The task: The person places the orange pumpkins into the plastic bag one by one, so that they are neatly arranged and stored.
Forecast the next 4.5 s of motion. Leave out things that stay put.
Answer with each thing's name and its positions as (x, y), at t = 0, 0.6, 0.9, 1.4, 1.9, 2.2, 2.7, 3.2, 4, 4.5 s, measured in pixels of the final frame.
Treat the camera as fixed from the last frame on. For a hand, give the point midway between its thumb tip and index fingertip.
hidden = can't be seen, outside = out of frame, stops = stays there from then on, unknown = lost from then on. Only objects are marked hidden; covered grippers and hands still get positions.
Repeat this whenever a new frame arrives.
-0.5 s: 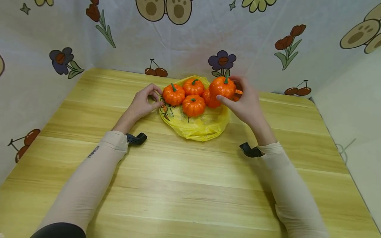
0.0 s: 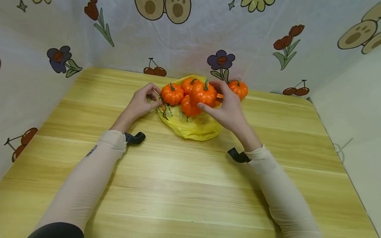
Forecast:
small orange pumpkin: (204, 95) (181, 103) (173, 107) (172, 113) stops
right hand: (207, 93) (183, 101) (175, 105) (172, 112) (174, 115) (174, 115) (177, 109) (193, 94) (226, 82) (247, 80)

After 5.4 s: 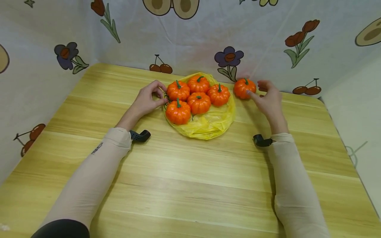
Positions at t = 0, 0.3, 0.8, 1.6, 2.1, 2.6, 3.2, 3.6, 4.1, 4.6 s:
small orange pumpkin: (245, 89) (245, 89) (244, 89) (245, 87) (247, 80) (245, 85) (237, 96) (226, 105) (219, 115) (216, 117)
right hand: (256, 85) (250, 85) (248, 86) (249, 83) (251, 77) (250, 82) (240, 94) (229, 104) (222, 114) (221, 117)

